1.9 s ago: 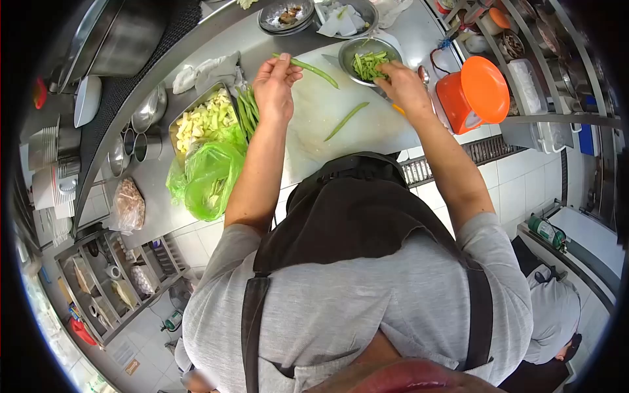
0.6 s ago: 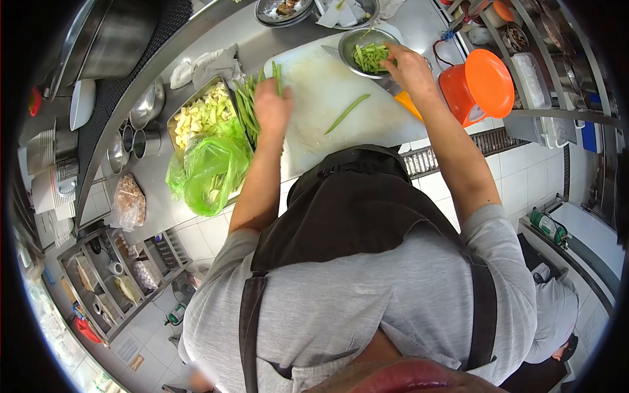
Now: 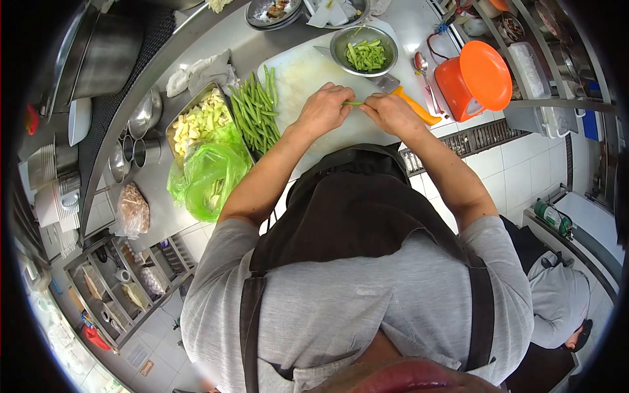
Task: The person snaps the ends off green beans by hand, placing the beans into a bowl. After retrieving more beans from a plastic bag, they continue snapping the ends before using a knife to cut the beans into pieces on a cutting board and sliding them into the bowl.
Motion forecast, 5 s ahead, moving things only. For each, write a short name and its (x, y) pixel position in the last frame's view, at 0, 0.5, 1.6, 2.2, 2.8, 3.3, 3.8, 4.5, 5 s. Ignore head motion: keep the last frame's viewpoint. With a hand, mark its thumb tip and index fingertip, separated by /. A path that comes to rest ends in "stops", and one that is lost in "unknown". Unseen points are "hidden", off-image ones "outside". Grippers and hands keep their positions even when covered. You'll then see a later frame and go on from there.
green bean: (351, 103) (330, 70) (296, 63) (272, 85) stops
left hand: (348, 107)/(350, 98) (315, 65)/(311, 61) (306, 90)/(306, 90) (174, 154)/(177, 142) unknown
right hand: (363, 109)/(370, 108) (370, 81)/(373, 84) (342, 93)/(345, 92) (408, 26)/(402, 21) unknown

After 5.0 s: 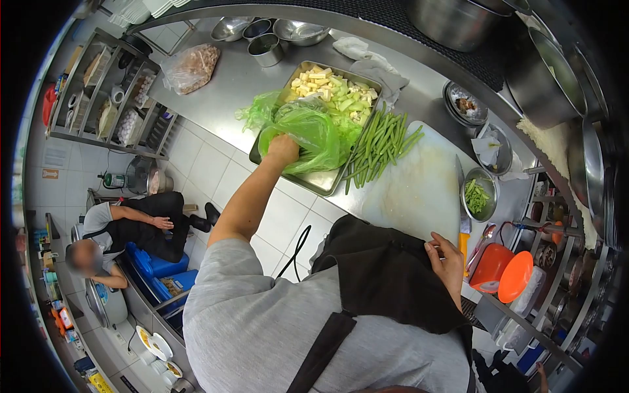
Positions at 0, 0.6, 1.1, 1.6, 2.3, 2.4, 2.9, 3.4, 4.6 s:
green bean: hidden hidden (303, 121) (433, 174) (455, 202) (451, 206) (454, 202) (447, 215) (445, 204)
long curved green bean: hidden hidden hidden (491, 213) (503, 219) (504, 220) (511, 224) (509, 214) (509, 214)
green bean: hidden hidden (313, 133) (462, 216) (472, 221) (473, 222) (479, 225) (479, 218) (479, 218)
left hand: (293, 150)/(292, 147) (292, 141)/(290, 134) (286, 122)/(289, 115) (410, 176)/(411, 170) (453, 210)/(452, 207) (456, 211)/(454, 209) (449, 211)/(451, 206) (446, 217)/(449, 213) (442, 203)/(441, 204)
right hand: (428, 246)/(433, 235) (430, 246)/(435, 235) (432, 247)/(437, 236) (438, 217)/(449, 203) (446, 225)/(441, 226) (443, 226)/(440, 227) (465, 225)/(475, 216) (453, 226)/(455, 226) (465, 210)/(463, 210)

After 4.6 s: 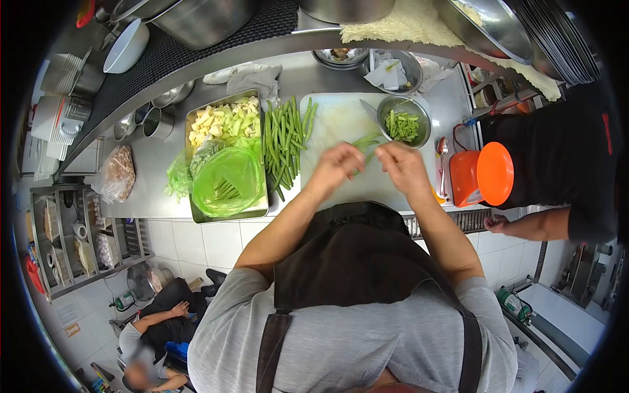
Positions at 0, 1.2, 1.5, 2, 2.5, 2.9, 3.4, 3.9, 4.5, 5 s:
green bean: (362, 157) (368, 158) (379, 163) (321, 117) (360, 118) (312, 107) (327, 116) (358, 139) (277, 135) hidden
left hand: (357, 159)/(358, 159) (363, 161)/(367, 152) (377, 163)/(379, 156) (304, 106)/(304, 104) (341, 118)/(341, 115) (324, 128)/(321, 129) (322, 135)/(318, 137) (345, 155)/(341, 153) (276, 130)/(270, 129) (302, 147)/(299, 137)
right hand: (381, 151)/(381, 152) (377, 163)/(383, 160) (386, 152)/(387, 157) (418, 134)/(421, 134) (388, 131)/(386, 139) (383, 133)/(385, 136) (400, 114)/(403, 107) (368, 145)/(368, 144) (426, 126)/(425, 121) (430, 98)/(431, 97)

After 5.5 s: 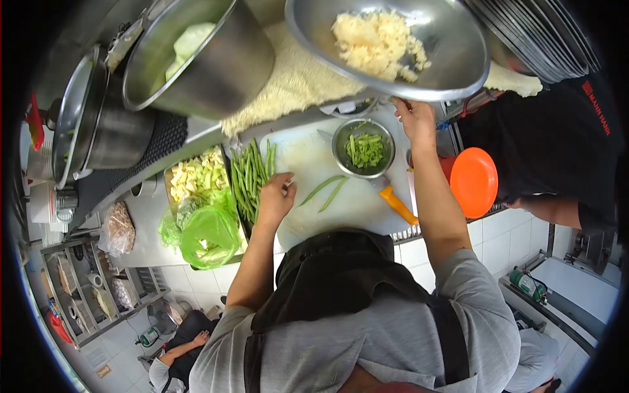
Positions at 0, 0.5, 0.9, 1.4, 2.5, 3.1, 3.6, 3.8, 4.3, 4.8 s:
long curved green bean: (321, 186) (321, 185) (319, 201) (323, 222) (308, 179) (264, 153) (290, 169) stops
green bean: (332, 194) (332, 194) (332, 194) (332, 194) (332, 194) (332, 194) (341, 188) (343, 192) (339, 206) (315, 187)
left hand: (293, 186)/(292, 176) (313, 192)/(313, 186) (316, 210)/(315, 198) (327, 218)/(326, 216) (291, 185)/(291, 181) (272, 175)/(272, 174) (335, 197)/(334, 189) (335, 198)/(336, 193) (331, 213)/(333, 210) (294, 180)/(290, 176)
right hand: (395, 102)/(396, 100) (368, 174)/(369, 166) (331, 208)/(341, 205) (327, 210)/(336, 211) (331, 205)/(333, 207) (337, 197)/(340, 194) (375, 155)/(380, 153) (357, 191)/(361, 188) (343, 216)/(346, 214) (340, 208)/(343, 207)

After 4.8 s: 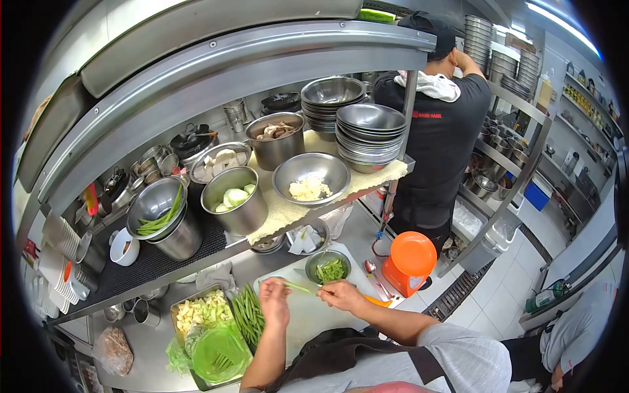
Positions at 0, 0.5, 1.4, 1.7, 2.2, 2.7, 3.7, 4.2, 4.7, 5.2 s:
green bean: (300, 288) (306, 295) (317, 289) (298, 305) (271, 307) stops
green plastic bag: (220, 354) (220, 354) (220, 354) (220, 354) (220, 354) (223, 354) (224, 333) (270, 309) (278, 305) (291, 313)
bunch of green beans: (222, 362) (222, 362) (222, 362) (222, 362) (222, 362) (224, 363) (231, 332) (271, 308) (272, 318) (289, 315)
left hand: (285, 283)/(282, 282) (292, 285)/(288, 285) (303, 298)/(303, 298) (301, 302)/(302, 302) (263, 332)/(261, 330) (229, 360)/(223, 351) (223, 330)/(233, 312) (280, 303)/(281, 294) (276, 308)/(279, 301) (307, 322)/(300, 302)
right hand: (319, 295)/(322, 296) (315, 305)/(319, 313) (328, 288)/(327, 293) (318, 303)/(318, 303) (333, 268)/(331, 263) (309, 309)/(310, 306) (287, 319)/(289, 316) (289, 314)/(295, 312) (308, 289)/(310, 293) (305, 295)/(313, 299)

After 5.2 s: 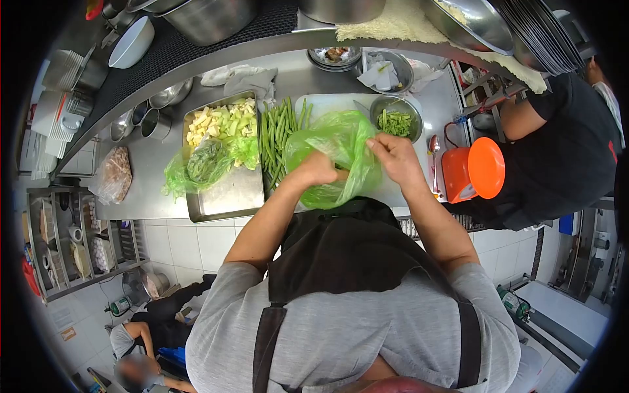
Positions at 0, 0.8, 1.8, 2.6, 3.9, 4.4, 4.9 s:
green plastic bag: (336, 157) (341, 145) (357, 169) (366, 182) (349, 161) (232, 183) (217, 187)
bunch of green beans: (332, 157) (328, 150) (351, 164) (310, 136) hidden (342, 158) (342, 158)
left hand: (350, 176)/(351, 147) (343, 154)/(340, 128) (345, 185)/(351, 163) (318, 132)/(317, 118) (332, 157)/(342, 119) (223, 187)/(206, 185) (252, 151)/(248, 140)
right hand: (368, 143)/(373, 151) (365, 156)/(373, 150) (380, 148)/(382, 140) (396, 181)/(401, 185) (378, 164)/(378, 162) (378, 174)/(375, 165) (369, 192)/(372, 188)

